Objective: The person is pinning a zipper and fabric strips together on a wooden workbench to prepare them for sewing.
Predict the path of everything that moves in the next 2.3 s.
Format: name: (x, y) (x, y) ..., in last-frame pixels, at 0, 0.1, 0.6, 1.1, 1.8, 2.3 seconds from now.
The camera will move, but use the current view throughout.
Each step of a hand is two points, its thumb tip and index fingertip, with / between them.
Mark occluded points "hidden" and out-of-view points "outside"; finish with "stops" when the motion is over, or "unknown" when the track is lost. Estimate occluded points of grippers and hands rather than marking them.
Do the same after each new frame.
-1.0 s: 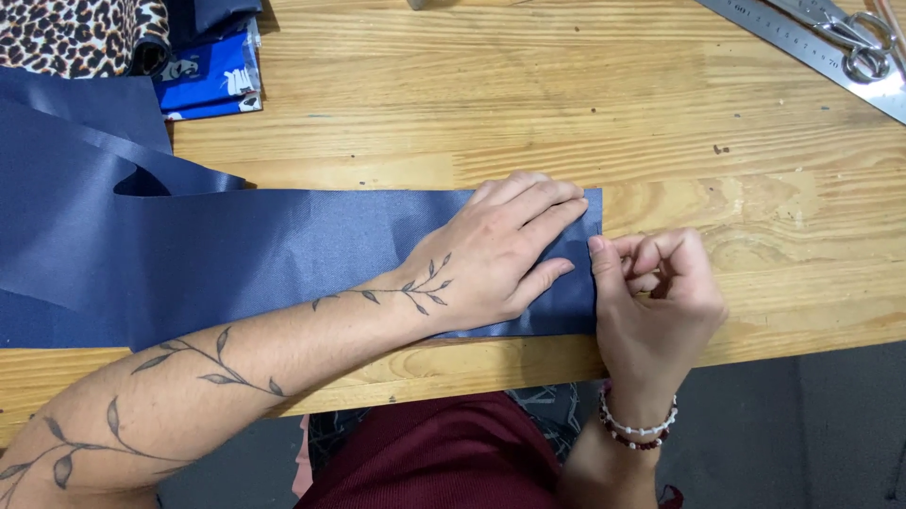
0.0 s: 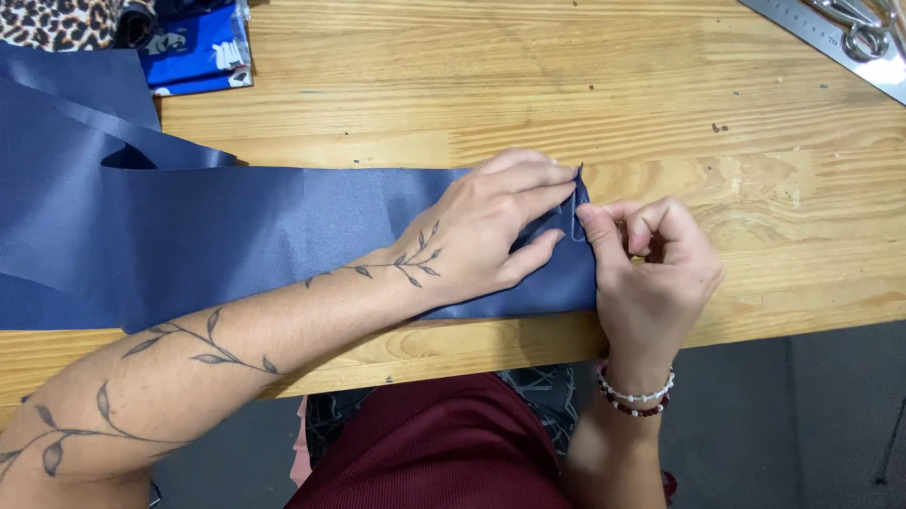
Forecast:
small metal sewing pin: (579, 206) (580, 204) (589, 194) (594, 193) (598, 200) (598, 200)
left hand: (562, 240)/(575, 188) (564, 242)/(569, 188) (566, 244)/(574, 205) (570, 243)/(579, 209) (577, 261)/(587, 211) (575, 295)/(588, 211)
right hand: (587, 205)/(635, 259) (589, 206)/(634, 260) (574, 202)/(632, 193) (590, 205)/(610, 203) (578, 38)/(580, 21) unknown

